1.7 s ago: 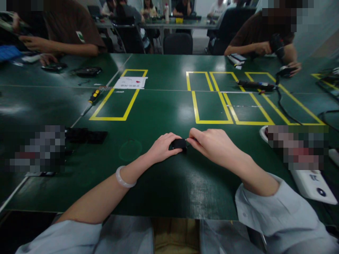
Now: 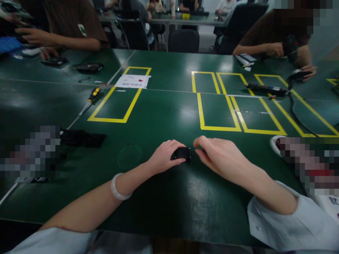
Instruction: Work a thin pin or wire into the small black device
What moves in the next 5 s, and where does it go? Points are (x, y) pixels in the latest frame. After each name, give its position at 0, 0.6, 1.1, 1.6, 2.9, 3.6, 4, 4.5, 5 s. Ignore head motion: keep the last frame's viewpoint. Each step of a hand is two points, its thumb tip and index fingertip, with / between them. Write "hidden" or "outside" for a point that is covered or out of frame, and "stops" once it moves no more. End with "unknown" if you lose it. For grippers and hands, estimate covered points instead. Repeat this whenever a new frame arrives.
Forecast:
thin metal pin tool: (195, 148) (199, 147) (198, 148) (199, 149) (195, 141) stops
right hand: (197, 150)/(197, 150) (201, 149)/(200, 151) (200, 151)/(201, 153) (201, 151)/(200, 150) (195, 142)/(197, 141) (197, 144)/(196, 141) stops

